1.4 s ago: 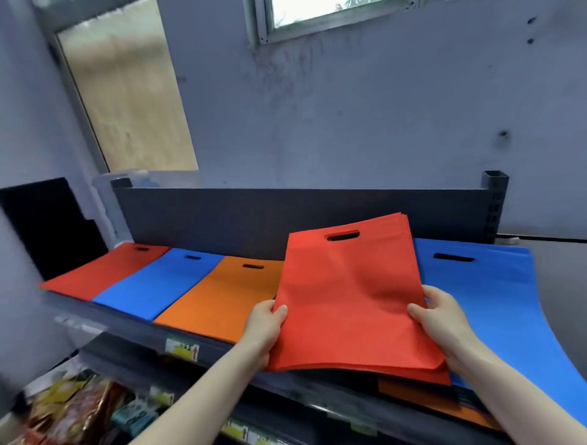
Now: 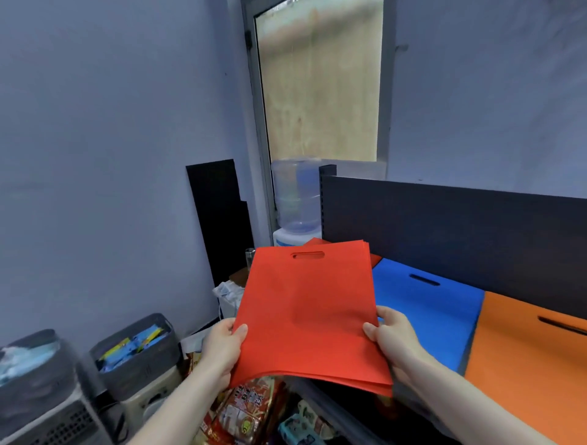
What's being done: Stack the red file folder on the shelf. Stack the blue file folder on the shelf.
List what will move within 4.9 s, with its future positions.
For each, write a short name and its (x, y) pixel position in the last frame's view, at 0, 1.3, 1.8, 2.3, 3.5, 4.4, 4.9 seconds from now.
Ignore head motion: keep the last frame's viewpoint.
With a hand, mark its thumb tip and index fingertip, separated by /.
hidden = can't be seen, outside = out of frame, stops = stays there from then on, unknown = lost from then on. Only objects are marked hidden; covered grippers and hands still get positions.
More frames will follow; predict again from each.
red folder bundle: (310, 315) (343, 302) (347, 302) (304, 258) stops
left hand: (244, 325)/(254, 327) (282, 258)/(281, 259) (279, 261)/(280, 260) (335, 258)/(341, 241) outside outside outside
right hand: (367, 330)/(355, 317) (345, 286)/(344, 283) (344, 287)/(345, 289) (370, 276)/(389, 272) unknown

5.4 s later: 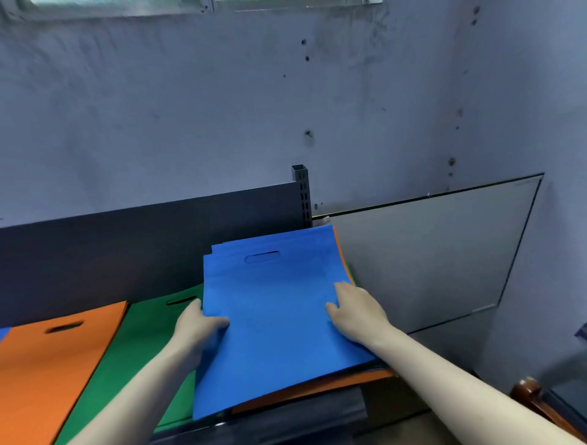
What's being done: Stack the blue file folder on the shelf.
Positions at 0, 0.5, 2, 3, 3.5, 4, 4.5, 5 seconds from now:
blue folder bundle: (278, 317) (277, 316) (235, 310) outside outside outside outside outside
left hand: (227, 325)/(222, 313) (219, 319)/(222, 306) (162, 313)/(173, 315) outside outside outside outside outside
right hand: (331, 300)/(341, 306) (340, 300)/(338, 303) (278, 280)/(270, 271) (39, 420)/(10, 406) outside outside outside outside

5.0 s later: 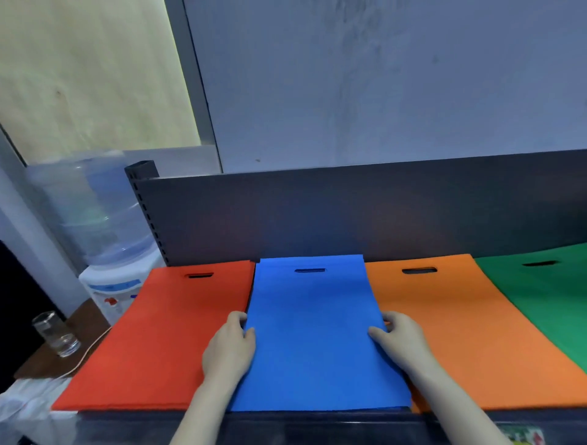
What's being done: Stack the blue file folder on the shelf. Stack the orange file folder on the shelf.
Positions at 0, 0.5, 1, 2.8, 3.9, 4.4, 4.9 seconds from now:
blue folder bundle: (316, 332) (317, 333) (302, 328) stops
left hand: (248, 323)/(245, 312) (248, 324)/(245, 311) (374, 306)/(360, 275) outside outside outside outside
right hand: (373, 331)/(363, 327) (374, 330)/(365, 326) (465, 321)/(474, 286) outside outside outside outside

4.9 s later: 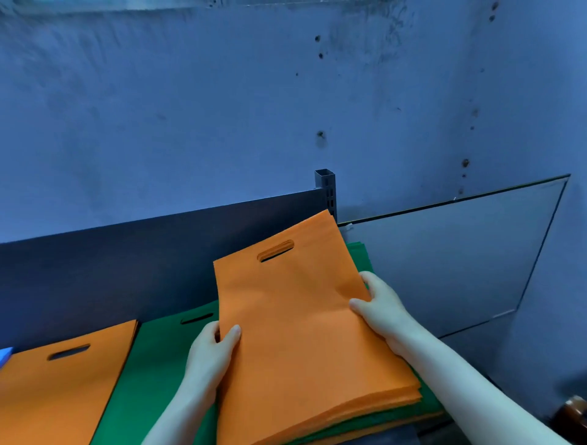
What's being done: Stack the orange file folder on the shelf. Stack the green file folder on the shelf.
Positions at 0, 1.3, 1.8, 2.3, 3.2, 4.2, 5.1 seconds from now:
orange folder bundle: (298, 330) (294, 336) (255, 347) (103, 393) (15, 434) (48, 407) (48, 407)
green folder bundle: (361, 259) (361, 259) (361, 259) (361, 259) (361, 259) (361, 259) (321, 353)
left hand: (238, 323)/(239, 323) (227, 336)/(230, 331) (185, 388)/(184, 375) outside outside outside (257, 353)/(237, 332)
right hand: (356, 304)/(344, 280) (359, 317)/(354, 314) (312, 328)/(300, 313) (170, 378)/(155, 356) (79, 429)/(88, 425) (119, 399)/(143, 371) (393, 349)/(394, 333)

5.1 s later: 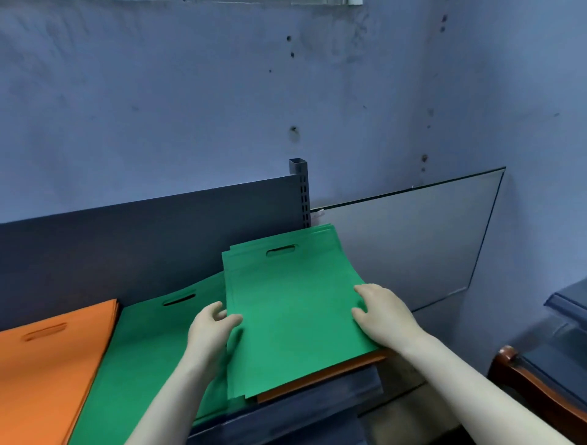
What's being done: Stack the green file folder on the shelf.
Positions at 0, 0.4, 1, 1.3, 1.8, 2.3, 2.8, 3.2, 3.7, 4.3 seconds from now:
green folder bundle: (295, 307) (275, 317) (272, 319) (278, 318) (278, 315) (276, 319) (254, 315) (165, 348) (145, 362) (163, 360)
left hand: (239, 319)/(219, 305) (234, 327)/(228, 310) (227, 323)/(231, 306) (229, 324)/(229, 302) (229, 324)/(231, 305) (226, 314)/(223, 302) (183, 340)/(179, 329) (67, 387)/(68, 372) (63, 380)/(60, 371) (109, 374)/(108, 375)
right hand: (357, 307)/(359, 296) (346, 306)/(353, 310) (347, 297)/(342, 296) (345, 293)/(342, 279) (343, 293)/(334, 261) (334, 303)/(324, 289) (304, 300)/(291, 277) (216, 331)/(204, 309) (199, 338)/(203, 317) (228, 335)/(224, 324)

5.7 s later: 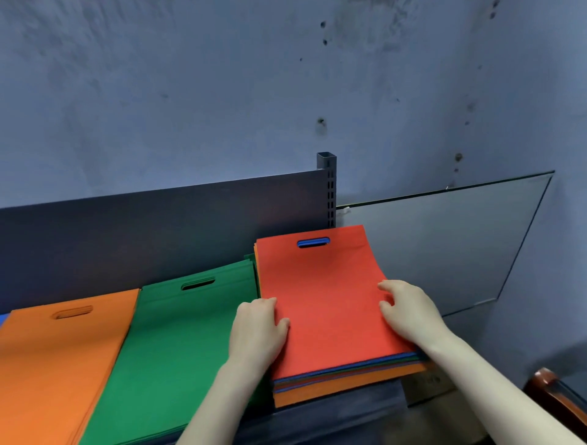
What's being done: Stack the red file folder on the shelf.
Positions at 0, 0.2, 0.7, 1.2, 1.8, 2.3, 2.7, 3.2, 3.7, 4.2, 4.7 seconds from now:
red folder bundle: (328, 303) (333, 297) (340, 295) (346, 296) (347, 279) (290, 284) (215, 300) outside outside outside outside
left hand: (285, 313)/(274, 302) (295, 313)/(284, 308) (307, 313)/(285, 299) (291, 304)/(270, 310) (290, 290)/(289, 301) (231, 298)/(234, 295) (130, 363)/(140, 356) outside outside outside outside
right hand: (382, 298)/(378, 278) (384, 298)/(381, 276) (387, 292)/(394, 277) (398, 293)/(397, 293) (402, 269)/(394, 262) (349, 286)/(338, 276) (277, 298)/(268, 286) (58, 398)/(74, 367) outside outside outside

